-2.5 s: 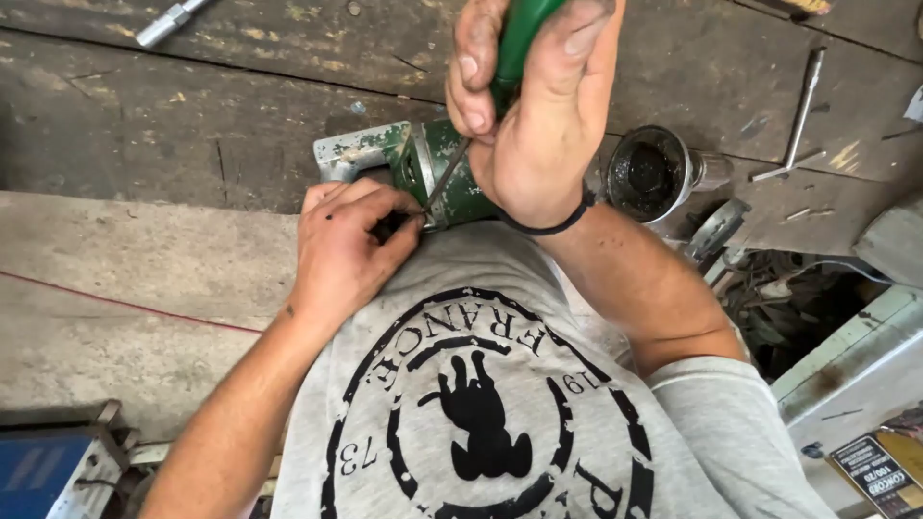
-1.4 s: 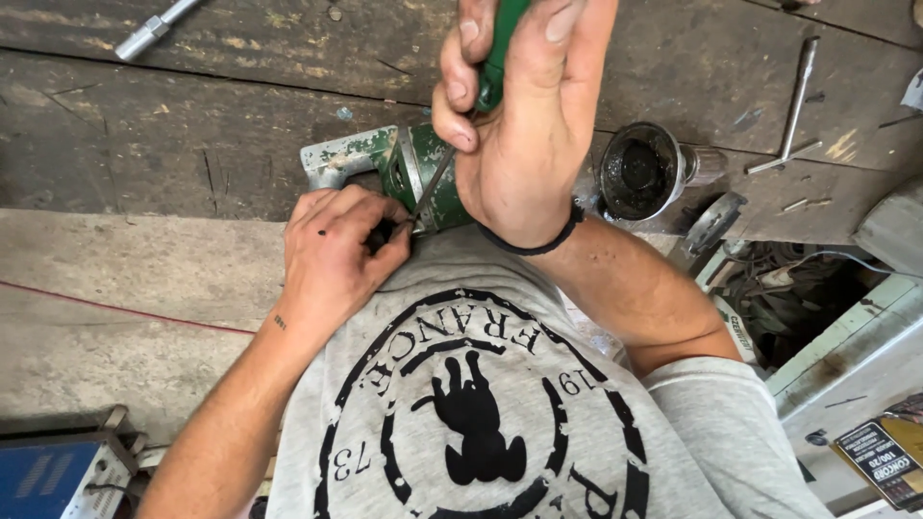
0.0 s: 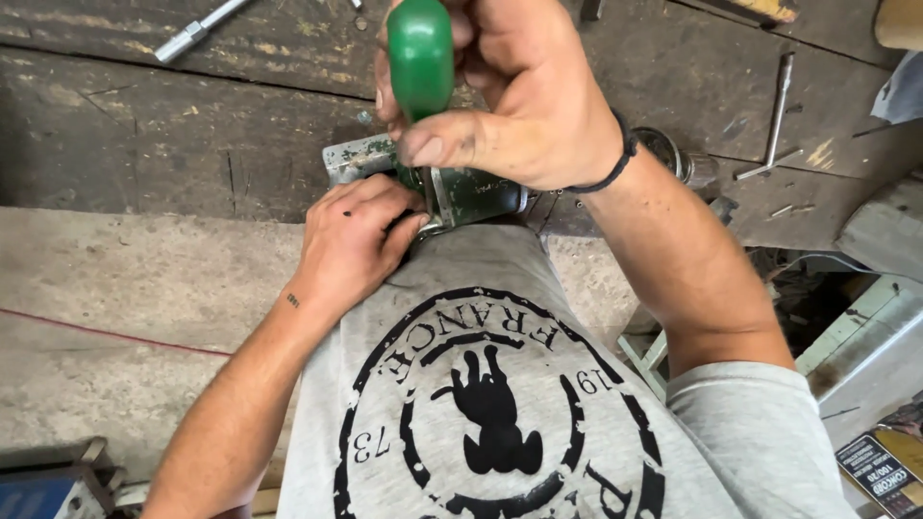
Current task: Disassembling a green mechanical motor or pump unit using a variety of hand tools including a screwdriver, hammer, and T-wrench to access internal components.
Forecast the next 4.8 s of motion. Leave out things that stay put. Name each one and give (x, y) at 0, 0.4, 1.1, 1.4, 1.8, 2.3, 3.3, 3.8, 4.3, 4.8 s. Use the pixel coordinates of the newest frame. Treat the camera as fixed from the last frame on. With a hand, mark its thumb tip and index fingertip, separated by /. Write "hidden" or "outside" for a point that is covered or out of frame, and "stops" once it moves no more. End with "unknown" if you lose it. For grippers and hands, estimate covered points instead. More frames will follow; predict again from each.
green-handled screwdriver: (423, 101) (445, 89) (410, 103) (402, 92) (432, 68) (454, 89) (411, 126) (440, 129) (446, 131) (442, 122)
green motor housing with handle: (454, 190) (458, 191) (456, 178) (454, 179) (458, 182) (462, 189) (462, 193) (469, 189) (474, 194) (470, 175)
left hand: (425, 217)/(415, 207) (425, 218)/(427, 193) (437, 186)/(449, 167) (428, 181)/(447, 169) (440, 198)/(451, 167) (450, 212)/(445, 146) (430, 194)/(464, 171) (432, 187)/(460, 172) (442, 193)/(470, 196) (441, 177)/(439, 174)
right hand: (413, 159)/(404, 45) (368, 150)/(383, 42) (388, 51)/(389, 48) (404, 25)/(434, 45) (389, 123)/(435, 48) (404, 150)/(439, 37) (419, 125)/(396, 54) (465, 130)/(438, 34) (463, 149)/(412, 45) (481, 90)/(416, 15)

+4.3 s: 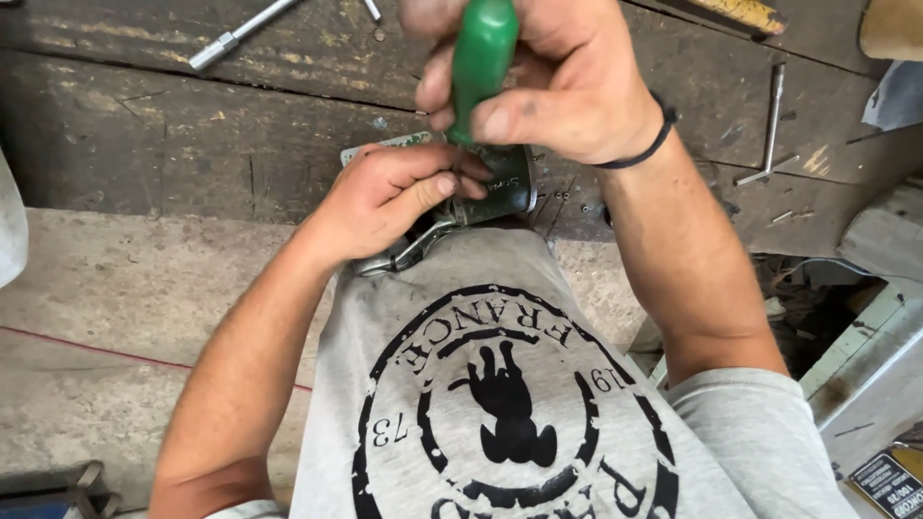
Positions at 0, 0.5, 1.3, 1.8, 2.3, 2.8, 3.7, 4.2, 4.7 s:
green-handled screwdriver: (467, 115) (465, 105) (483, 97) (436, 123) (467, 144) (479, 155) (498, 170) (518, 160) (509, 213)
green motor housing with handle: (487, 185) (483, 170) (489, 202) (479, 177) (481, 193) (457, 177) (426, 192) (425, 195) (414, 197)
left hand: (459, 182)/(483, 189) (456, 171)/(453, 170) (464, 186)/(480, 181) (464, 189)/(471, 177) (466, 207)/(478, 194) (377, 261)/(401, 238) (349, 261)/(379, 251) (349, 260)/(380, 250) (338, 265)/(377, 259)
right hand: (483, 128)/(437, 39) (502, 71)/(441, 12) (390, 120)/(455, 45) (446, 114)/(408, 75) (471, 179)/(511, 101) (532, 139)/(568, 132) (495, 206)/(585, 157) (546, 206)/(599, 115) (514, 242)/(616, 208)

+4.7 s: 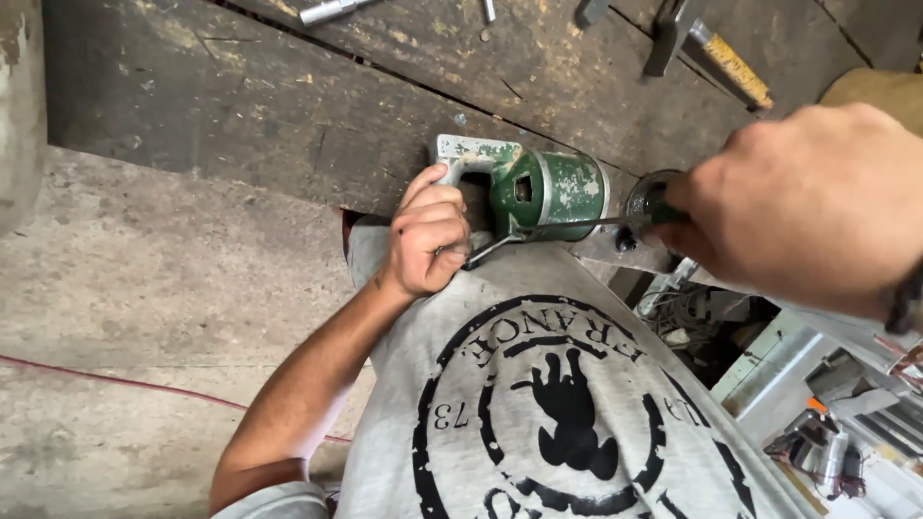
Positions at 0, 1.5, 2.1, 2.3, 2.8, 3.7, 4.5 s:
green-handled screwdriver: (646, 218) (664, 199) (672, 233) (646, 235) (667, 238) (649, 250) (596, 193)
green motor housing with handle: (534, 193) (531, 197) (523, 200) (523, 205) (534, 210) (557, 201) (592, 188)
left hand: (461, 250)/(463, 251) (461, 245)/(466, 247) (433, 239)/(455, 259) (430, 242)/(453, 267) (439, 238)/(459, 268) (518, 256)/(530, 239) (545, 217)/(553, 204)
right hand: (659, 243)/(755, 222) (707, 157)/(683, 170) (701, 222)/(650, 218) (709, 238)/(636, 217) (669, 256)/(669, 205) (664, 280)/(657, 259) (592, 235)/(619, 191)

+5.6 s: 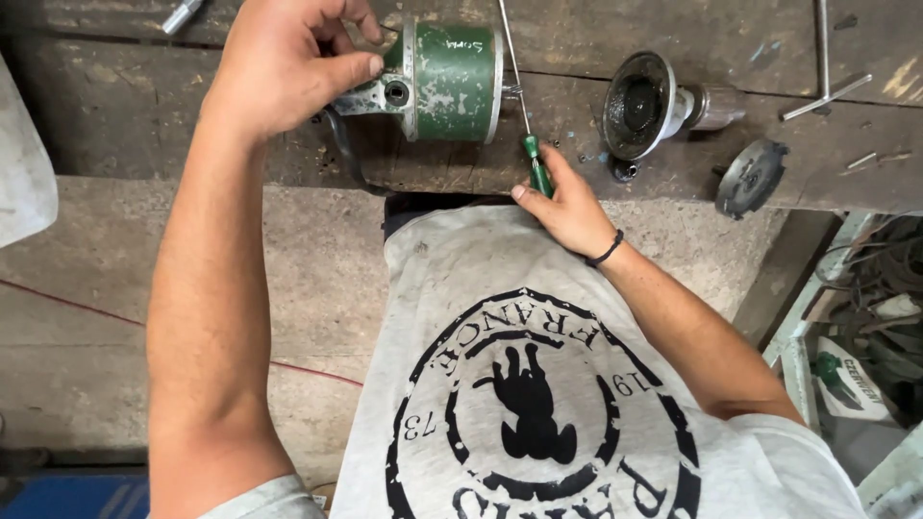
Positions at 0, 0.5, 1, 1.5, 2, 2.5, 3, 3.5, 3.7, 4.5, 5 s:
green-handled screwdriver: (529, 141) (551, 135) (525, 93) outside stops
green motor housing with handle: (430, 81) (422, 100) (422, 145) (421, 155) (456, 167) (464, 160) (409, 83) (385, 125) (350, 140) (332, 155) (311, 121)
left hand: (376, 68)/(370, 47) (412, 133)/(387, 81) (396, 206)/(390, 147) (409, 216)/(378, 130) (434, 223)/(504, 124) (449, 211)/(500, 110) (406, 150)/(392, 14) (320, 177)/(336, 17) (206, 73)/(338, 47) (251, 82)/(364, 82) (237, 64)/(345, 59)
right hand: (516, 190)/(532, 144) (543, 164)/(555, 124) (515, 125)/(528, 73) (518, 100)/(522, 68) (551, 178)/(551, 160) (514, 209)/(518, 200) (392, 181)/(428, 112) (416, 195)/(444, 145) (414, 196)/(420, 160) (340, 197)/(361, 116) (342, 158)/(348, 89)

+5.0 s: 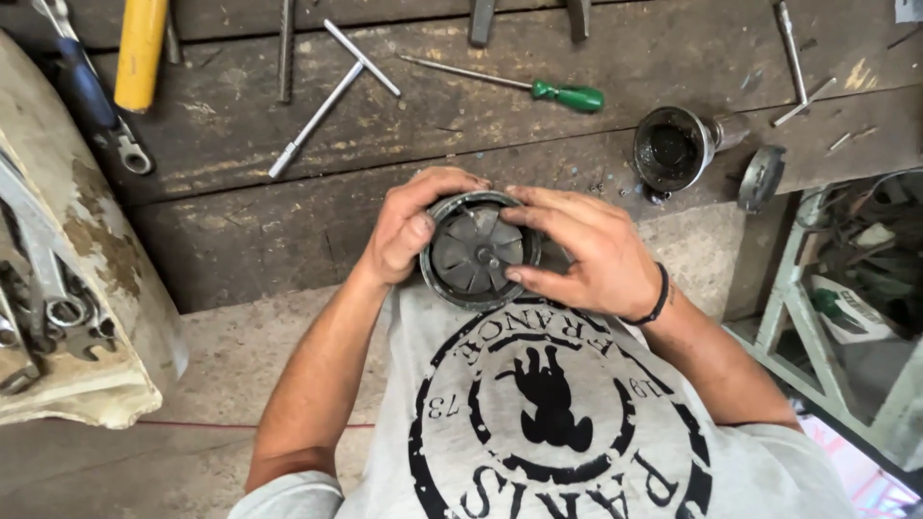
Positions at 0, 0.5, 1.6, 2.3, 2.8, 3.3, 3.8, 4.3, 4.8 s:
green motor housing with handle: (479, 248) (484, 241) (488, 235) (480, 239) (465, 257) (457, 255) (455, 259) (431, 262) (444, 261)
round metal end plate with gear shaft: (761, 179) (761, 179) (761, 179) (761, 179) (768, 179) (836, 175) (762, 233) (699, 255) (622, 262)
left hand: (426, 223)/(480, 189) (436, 217)/(484, 181) (452, 205)/(493, 175) (426, 223)/(469, 181) (397, 204)/(444, 205) (393, 203)/(440, 210) (376, 224)/(444, 206) (333, 208)/(409, 192) (355, 204)/(428, 191)
right hand: (512, 272)/(508, 219) (502, 268)/(500, 238) (507, 254)/(507, 244) (772, 185)/(792, 168) (746, 191)/(819, 168) (829, 190)/(861, 141) (844, 310)/(781, 158) (746, 350)/(704, 185) (654, 375)/(640, 210)

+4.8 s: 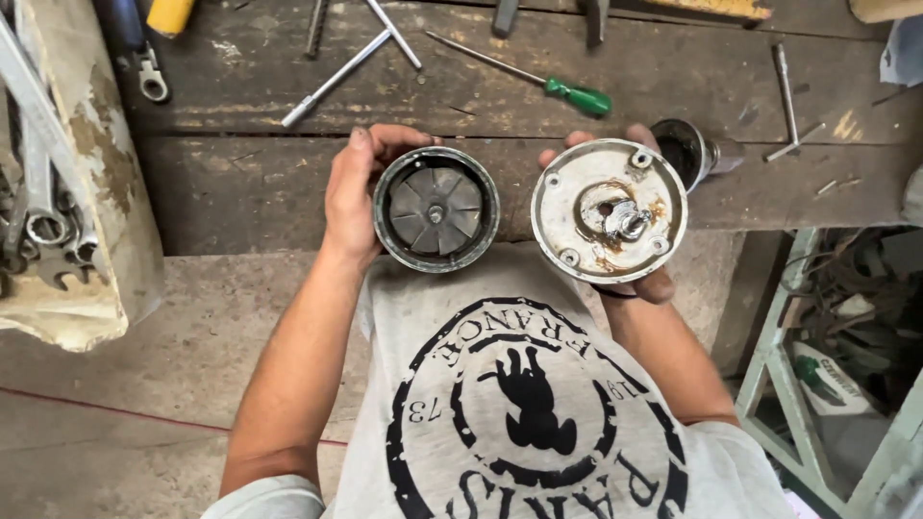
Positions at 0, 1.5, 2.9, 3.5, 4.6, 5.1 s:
green motor housing with handle: (436, 208) (408, 171) (417, 170) (418, 163) (413, 156) (409, 156)
round metal end plate with gear shaft: (609, 211) (439, 260) (458, 261) (446, 226) (423, 206) (424, 206)
left hand: (358, 130)/(430, 139) (430, 336)/(365, 231) (394, 323)/(421, 190) (387, 261)/(404, 198) (372, 250)/(380, 191) (371, 247)/(380, 186)
right hand: (630, 326)/(630, 149) (502, 325)/(490, 183) (519, 308)/(494, 193) (495, 287)/(519, 174) (483, 261)/(488, 143) (487, 260)/(492, 142)

